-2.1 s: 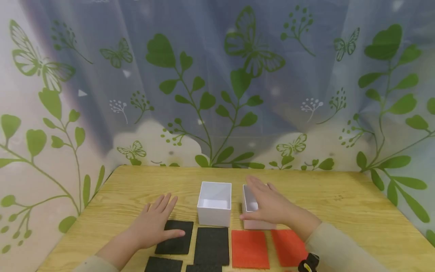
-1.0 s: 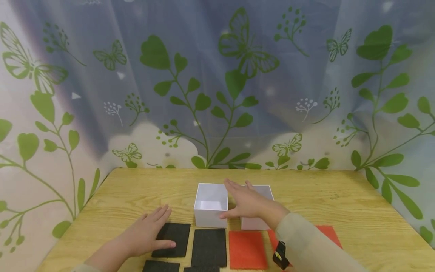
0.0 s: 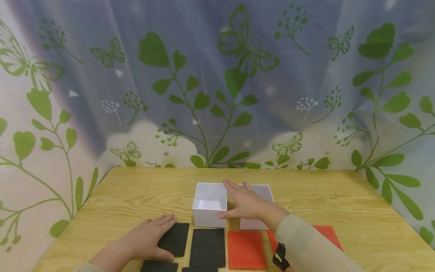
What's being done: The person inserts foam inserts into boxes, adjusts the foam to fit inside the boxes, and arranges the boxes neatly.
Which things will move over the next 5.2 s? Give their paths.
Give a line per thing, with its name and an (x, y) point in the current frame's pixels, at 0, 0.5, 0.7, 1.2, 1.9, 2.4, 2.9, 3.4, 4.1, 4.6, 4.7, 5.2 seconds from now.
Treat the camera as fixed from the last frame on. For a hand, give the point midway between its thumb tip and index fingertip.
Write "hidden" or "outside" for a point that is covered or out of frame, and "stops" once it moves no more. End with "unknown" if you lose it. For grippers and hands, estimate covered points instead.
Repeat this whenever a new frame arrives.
black square foam insert: (170, 240) (170, 240) (170, 240) (170, 240) (169, 239) (168, 236) (168, 229) (167, 225) (165, 211) (170, 209) (172, 208) (183, 205)
left hand: (179, 231) (179, 235) (178, 235) (179, 235) (178, 235) (177, 232) (176, 226) (174, 222) (174, 210) (179, 207) (181, 207) (191, 202)

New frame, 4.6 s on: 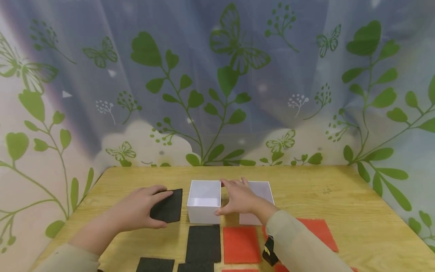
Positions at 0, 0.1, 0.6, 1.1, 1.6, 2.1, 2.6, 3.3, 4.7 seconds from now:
black square foam insert: (165, 206) (167, 205) (178, 202) (184, 199) (189, 197) (192, 196) (195, 194) (200, 193) (205, 194)
left hand: (174, 205) (176, 204) (186, 200) (190, 196) (195, 194) (197, 193) (201, 192) (206, 191) (211, 191)

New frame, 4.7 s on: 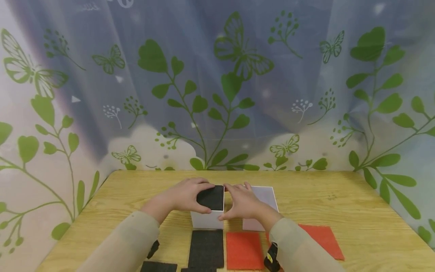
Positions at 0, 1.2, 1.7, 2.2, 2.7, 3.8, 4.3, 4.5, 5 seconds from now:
left hand: (214, 195) (215, 195) (216, 196) (216, 195) (200, 189) (203, 191) (203, 192) (206, 190) (208, 189)

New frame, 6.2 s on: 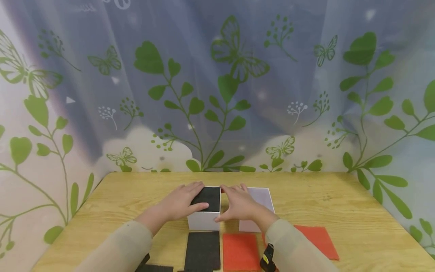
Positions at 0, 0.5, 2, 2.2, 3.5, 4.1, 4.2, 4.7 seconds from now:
left hand: (207, 191) (206, 192) (199, 200) (197, 202) (210, 214) (217, 215) (217, 214) (217, 206)

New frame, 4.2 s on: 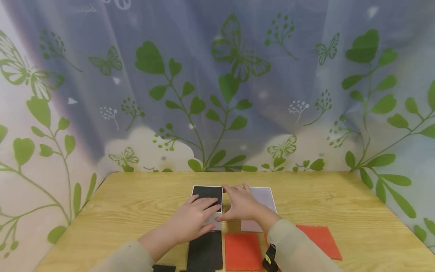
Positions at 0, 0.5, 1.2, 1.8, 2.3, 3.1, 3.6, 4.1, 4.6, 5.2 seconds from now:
left hand: (219, 213) (219, 206) (221, 203) (212, 203) (204, 203) (200, 213) (205, 215) (217, 215) (219, 207) (221, 203)

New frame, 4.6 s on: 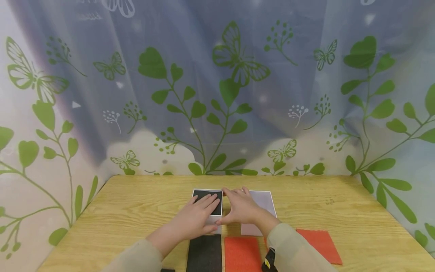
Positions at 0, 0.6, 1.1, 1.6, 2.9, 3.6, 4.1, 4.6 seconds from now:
left hand: (219, 210) (221, 206) (221, 206) (207, 207) (202, 209) (197, 213) (204, 209) (209, 209)

